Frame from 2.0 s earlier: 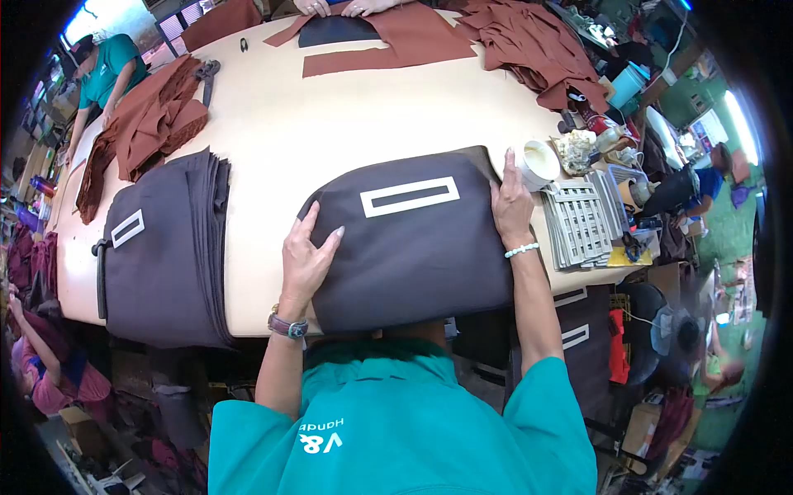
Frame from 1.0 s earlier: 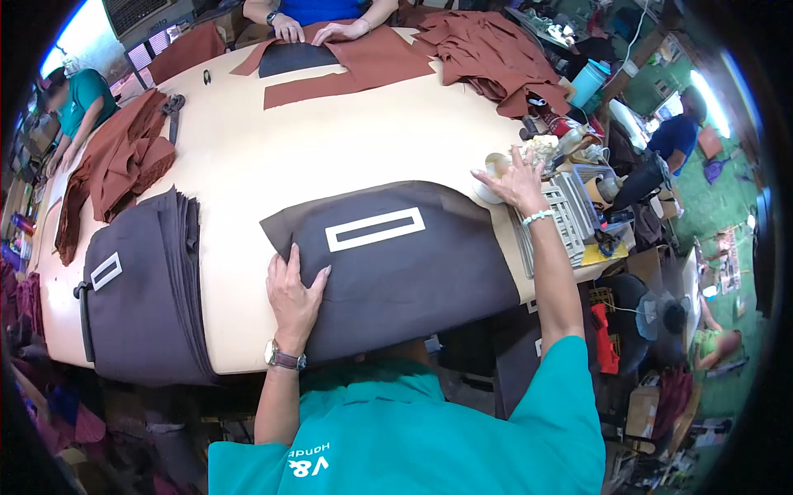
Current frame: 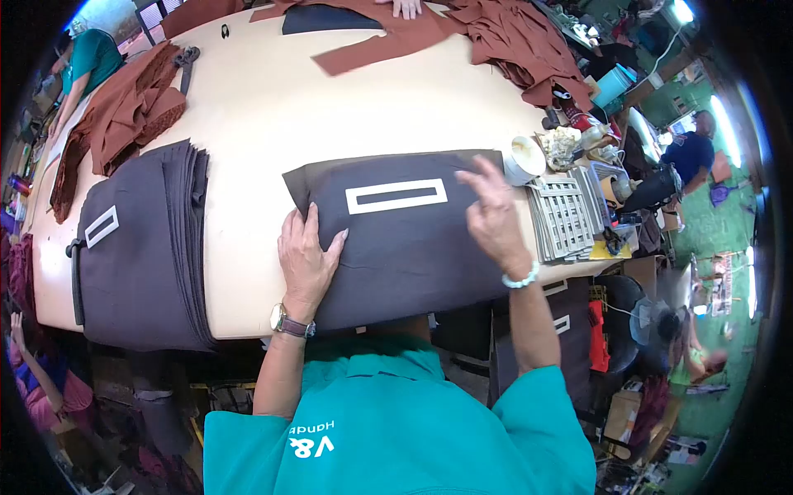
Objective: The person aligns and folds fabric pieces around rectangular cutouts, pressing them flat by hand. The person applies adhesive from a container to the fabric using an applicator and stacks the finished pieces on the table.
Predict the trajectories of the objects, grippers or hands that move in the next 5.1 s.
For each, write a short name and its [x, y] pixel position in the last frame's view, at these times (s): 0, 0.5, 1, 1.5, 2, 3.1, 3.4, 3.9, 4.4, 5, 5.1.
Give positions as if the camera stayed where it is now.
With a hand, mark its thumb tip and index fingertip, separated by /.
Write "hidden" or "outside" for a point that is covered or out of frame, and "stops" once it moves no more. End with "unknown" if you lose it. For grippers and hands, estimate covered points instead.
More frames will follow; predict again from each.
dark fabric piece with white rectangular frame: [401, 235] [401, 235] [401, 235] [401, 235] [401, 235] [401, 235] [401, 235] [401, 235] [403, 242] [371, 161] [375, 76]
left hand: [341, 234]/[311, 206] [341, 235]/[311, 207] [340, 236]/[311, 207] [340, 235]/[311, 207] [342, 236]/[313, 207] [340, 237]/[313, 208] [329, 231]/[308, 206] [314, 243]/[292, 204] [316, 298]/[314, 265] [245, 47]/[255, 31] [221, 1]/outside
right hand: [479, 203]/[464, 178] [456, 210]/[442, 178] [453, 210]/[446, 180] [429, 213]/[415, 181] [369, 220]/[353, 187] [431, 220]/[413, 188] [378, 229]/[365, 194] [436, 217]/[423, 176] [516, 251]/[530, 222] [491, 50]/[498, 39] outside

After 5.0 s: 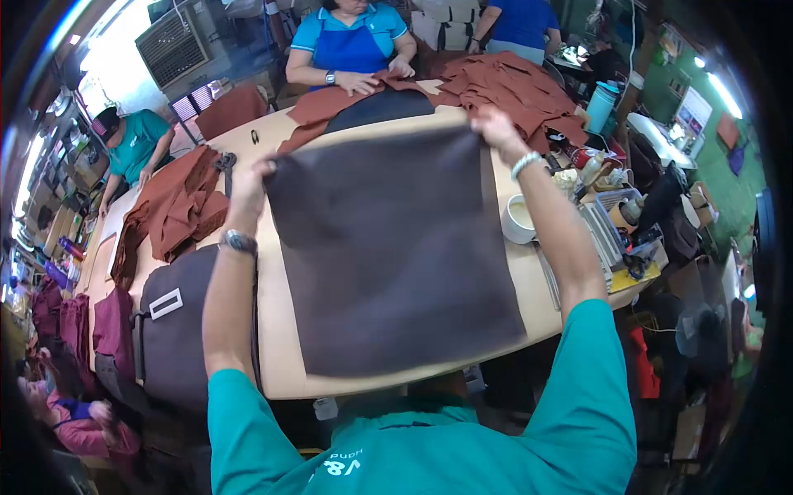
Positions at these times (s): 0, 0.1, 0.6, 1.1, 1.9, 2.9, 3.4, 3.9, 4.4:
dark fabric piece with white rectangular frame: [390, 247] [375, 177] [364, 226] [374, 300] [378, 256] [379, 252] [386, 256] stops
left hand: [270, 168]/[275, 152] [241, 134]/[245, 114] [276, 282]/[272, 261] [293, 325]/[290, 304] [292, 241]/[287, 230] [289, 233]/[287, 226] [304, 233]/[288, 230] [358, 262]/[353, 235] [433, 333]/[423, 299]
right hand: [468, 125]/[474, 110] [472, 68]/[481, 56] [476, 217]/[490, 184] [465, 279]/[488, 241] [456, 204]/[466, 171] [452, 195]/[463, 166] [338, 333]/[347, 286] [418, 328]/[440, 289] [485, 310]/[505, 275]

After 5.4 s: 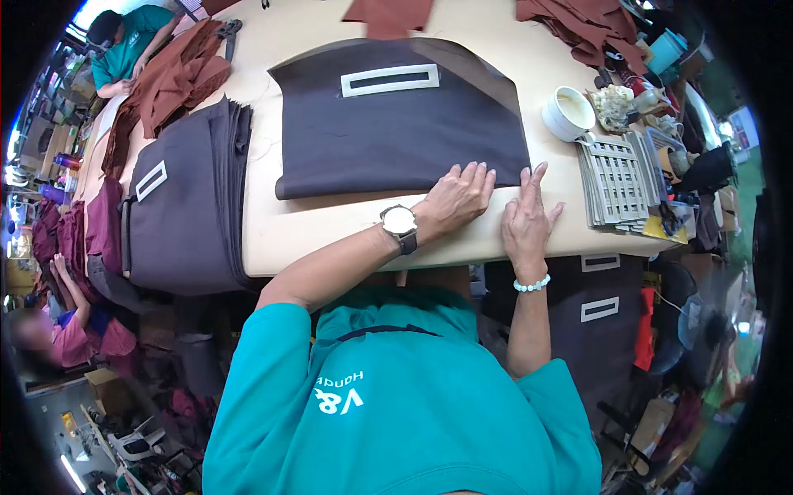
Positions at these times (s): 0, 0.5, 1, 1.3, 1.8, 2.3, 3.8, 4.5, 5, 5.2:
dark fabric piece with white rectangular frame: [396, 121] [397, 120] [391, 121] [385, 123] [392, 136] [409, 172] [596, 364] [595, 372] stops
left hand: [474, 192]/[486, 168] [473, 177]/[474, 157] [295, 198]/[297, 172] [272, 210]/[275, 184] [267, 214]/[274, 199] [304, 236]/[308, 208] [547, 376]/[546, 368] [538, 385]/[537, 381] [522, 302]/[526, 280] [416, 218]/[423, 200]
right hand: [516, 203]/[546, 164] [516, 204]/[546, 163] [517, 205]/[545, 162] [508, 178]/[550, 148] [525, 183]/[567, 151] [529, 201]/[566, 175] [632, 365]/[653, 367] [616, 342]/[635, 347] [585, 248]/[623, 236] [454, 212]/[493, 171]

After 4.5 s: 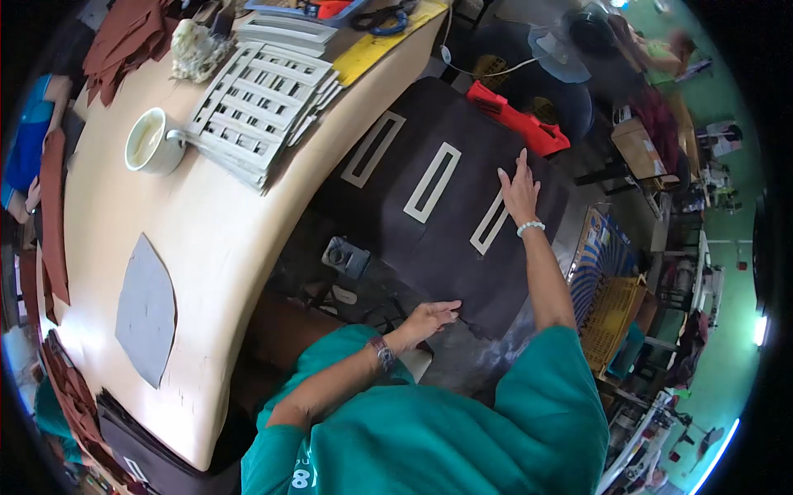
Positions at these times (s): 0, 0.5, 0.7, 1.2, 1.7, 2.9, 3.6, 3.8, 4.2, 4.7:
dark fabric piece with white rectangular frame: [498, 241] [476, 273] stops
dark fabric piece with white rectangular frame: [155, 464] [155, 464] [155, 464] [157, 477] [156, 475] [149, 488] [191, 357] [182, 351] [187, 335] [187, 335]
left hand: [454, 315]/[457, 304] [282, 349]/[278, 314] [162, 406]/[156, 385] [132, 439]/[133, 442] [137, 446]/[136, 446] [125, 466]/[132, 470] [150, 398]/[137, 392] [167, 385]/[140, 374] [179, 376]/[149, 369] [177, 376]/[148, 369]
right hand: [499, 172]/[526, 150] [257, 241]/[244, 191] [171, 366]/[137, 332] [170, 371]/[139, 343] [173, 366]/[138, 342] [173, 366]/[142, 340] [166, 290]/[151, 234] [150, 263]/[126, 210] [135, 231]/[93, 204] [140, 180]/[161, 127]

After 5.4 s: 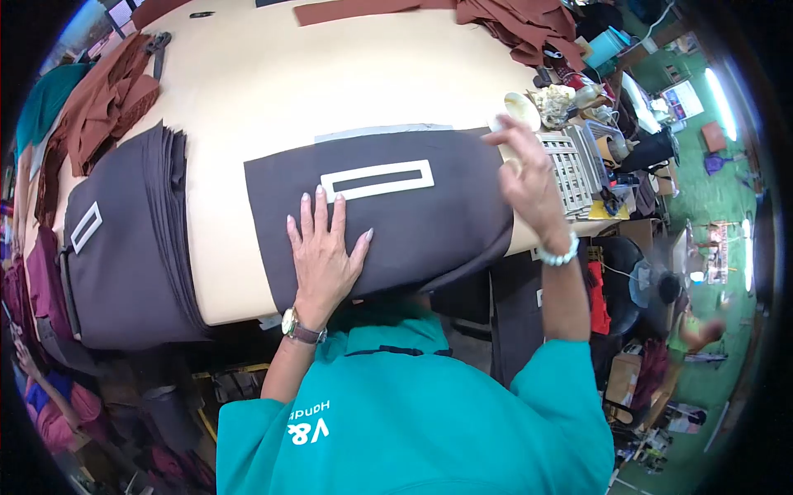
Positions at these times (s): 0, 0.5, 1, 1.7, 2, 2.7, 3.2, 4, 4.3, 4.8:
right hand: [514, 164]/[495, 142] [441, 200]/[423, 166] [437, 193]/[438, 163] [419, 202]/[402, 164] [398, 202]/[378, 165] [345, 208]/[325, 174] [418, 203]/[409, 168] [366, 225]/[329, 207] [441, 214]/[425, 181] [456, 175]/[449, 145]

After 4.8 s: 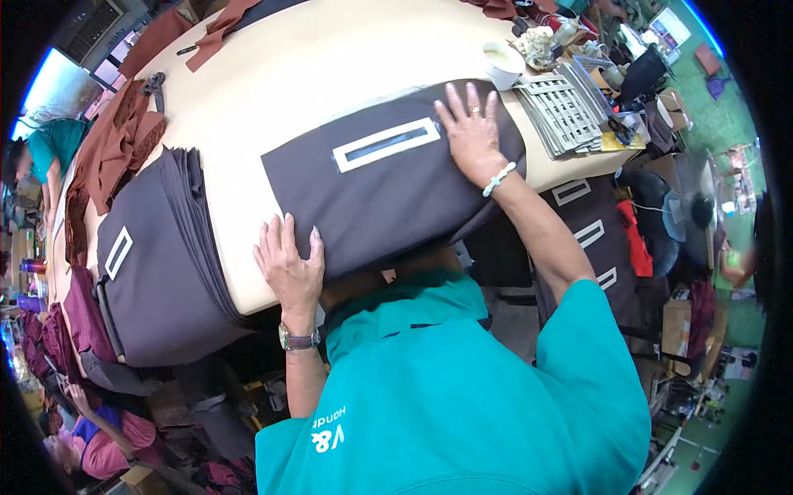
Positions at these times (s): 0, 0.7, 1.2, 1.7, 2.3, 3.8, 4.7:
glue-encrusted container with brush: [537, 47] [537, 47] [537, 47] [533, 49] [367, 19] [260, 167] [257, 165]
left hand: [311, 234]/[287, 217] [307, 235]/[287, 215] [302, 237]/[284, 216] [304, 238]/[285, 217] [299, 178]/[235, 158] [277, 179]/[224, 180] [278, 179]/[227, 180]
right hand: [455, 128]/[441, 101] [559, 62]/[514, 46] [526, 43]/[542, 20] [527, 52]/[536, 27] [378, 24]/outside [289, 144]/[265, 124] [257, 162]/[255, 176]

